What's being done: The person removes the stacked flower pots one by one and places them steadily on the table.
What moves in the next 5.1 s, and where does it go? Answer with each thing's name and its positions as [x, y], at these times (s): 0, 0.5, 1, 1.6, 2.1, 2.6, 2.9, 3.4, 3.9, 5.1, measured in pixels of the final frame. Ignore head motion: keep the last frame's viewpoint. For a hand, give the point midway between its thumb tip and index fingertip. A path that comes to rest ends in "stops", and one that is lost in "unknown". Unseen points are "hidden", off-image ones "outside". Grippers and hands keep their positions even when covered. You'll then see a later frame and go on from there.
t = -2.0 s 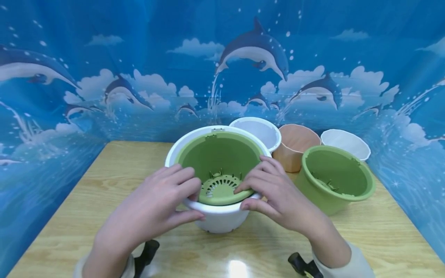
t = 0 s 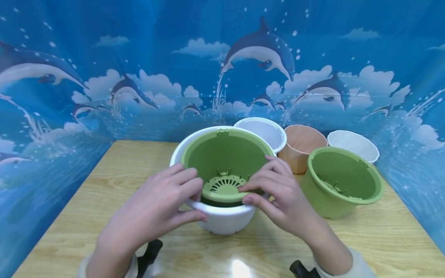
large green flower pot: [227, 169] [227, 168] [227, 167] [231, 166] [232, 168] [233, 167] [233, 167] [235, 164] [236, 159] [244, 151]
right hand: [242, 197] [244, 193] [246, 189] [255, 182] [247, 191] [252, 189] [255, 183] [259, 179] [266, 179] [282, 180]

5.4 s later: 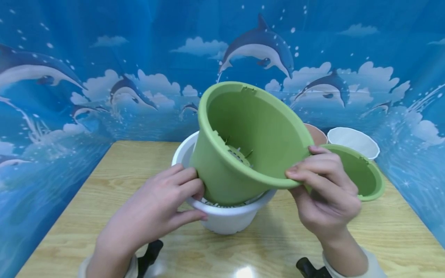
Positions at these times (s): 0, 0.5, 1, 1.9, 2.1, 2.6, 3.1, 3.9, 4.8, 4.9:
large green flower pot: [245, 147] [249, 144] [251, 141] [255, 140] stops
right hand: [287, 178] [296, 175] [302, 175] [308, 175] stops

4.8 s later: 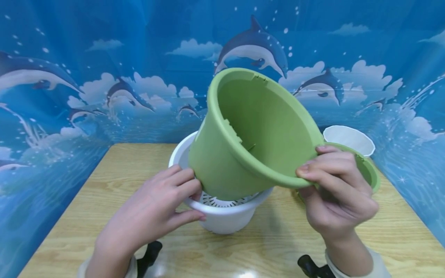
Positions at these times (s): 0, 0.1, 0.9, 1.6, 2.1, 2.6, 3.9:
large green flower pot: [249, 137] [249, 138] [255, 135] [259, 132] [305, 121] [341, 129] hidden
large white flower pot: hidden hidden [222, 193] [222, 192] [215, 183] [192, 182] hidden

